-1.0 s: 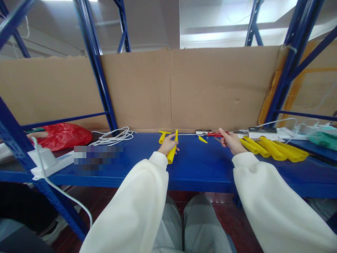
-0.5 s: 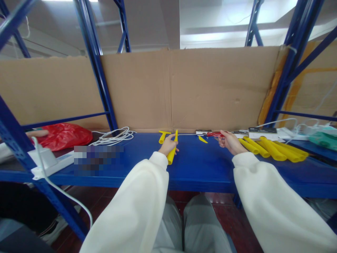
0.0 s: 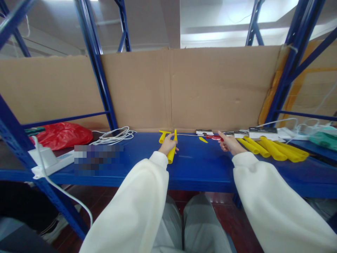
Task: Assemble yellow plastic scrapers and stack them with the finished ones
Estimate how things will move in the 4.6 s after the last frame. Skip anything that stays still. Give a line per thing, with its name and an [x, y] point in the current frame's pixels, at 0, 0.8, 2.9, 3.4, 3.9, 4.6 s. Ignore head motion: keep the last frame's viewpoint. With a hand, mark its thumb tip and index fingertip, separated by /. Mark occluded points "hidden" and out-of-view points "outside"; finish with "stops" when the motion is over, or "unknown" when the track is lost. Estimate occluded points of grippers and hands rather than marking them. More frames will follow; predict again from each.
red-handled screwdriver: [209, 137] [208, 135] [205, 142] [202, 146] stops
right hand: [217, 131]/[219, 139] [215, 128]/[221, 137] [211, 137]/[215, 140] [209, 148]/[210, 147] [210, 147]/[208, 145] [211, 144]/[208, 143]

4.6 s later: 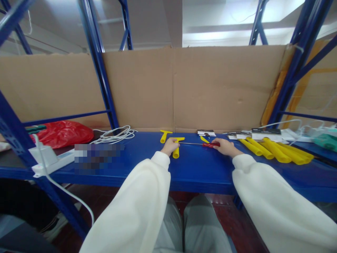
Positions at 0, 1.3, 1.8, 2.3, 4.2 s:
yellow plastic scraper: [177, 148] [177, 149] [177, 149] [177, 148] [173, 137]
red-handled screwdriver: [203, 145] [219, 146] stops
black and white card sleeve: [206, 132] [206, 132] [205, 133] [199, 125] [194, 127]
left hand: [180, 145]/[178, 139] [177, 143]/[178, 138] [177, 144]/[179, 139] [177, 138]/[179, 135] [172, 134]/[173, 135]

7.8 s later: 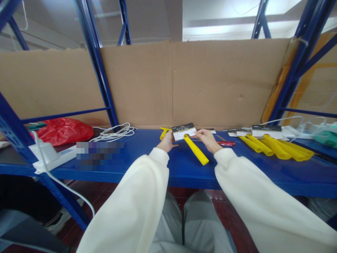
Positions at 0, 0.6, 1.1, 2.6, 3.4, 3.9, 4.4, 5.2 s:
yellow plastic scraper: [194, 147] [195, 146] [196, 145] [196, 147] [242, 132] [253, 138] [253, 141] hidden
black and white card sleeve: [184, 131] [187, 130] [188, 128] [187, 128] [232, 118] [248, 126] [251, 127] [253, 125]
left hand: [175, 129]/[179, 131] [178, 128]/[177, 132] [194, 142]/[189, 137] [193, 147]/[190, 133] [188, 144]/[189, 138] [188, 144]/[189, 139] [187, 145]/[189, 139] [186, 142]/[187, 140]
right hand: [191, 130]/[197, 134] [193, 129]/[199, 133] [194, 128]/[200, 133] [188, 139]/[188, 131] [229, 124]/[233, 118] [247, 134]/[247, 130] [244, 131]/[245, 133] [239, 130]/[238, 129]

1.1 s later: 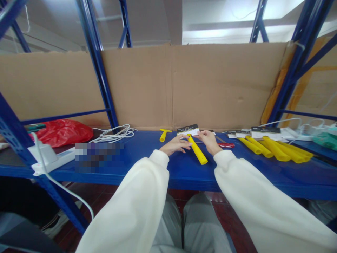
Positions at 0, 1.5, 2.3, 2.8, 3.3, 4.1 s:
yellow plastic scraper: [195, 147] [196, 149] [241, 134] [252, 140] [252, 143] hidden
black and white card sleeve: [187, 130] [186, 130] [231, 120] [247, 128] [250, 129] [253, 127]
left hand: [194, 144]/[189, 138] [193, 148]/[189, 135] [188, 145]/[189, 140] [188, 145]/[189, 141] [187, 146]/[189, 141] [185, 144]/[187, 141]
right hand: [194, 129]/[199, 135] [187, 141]/[188, 133] [229, 126]/[233, 119] [247, 136]/[246, 132] [243, 133]/[244, 135] [239, 132]/[237, 131]

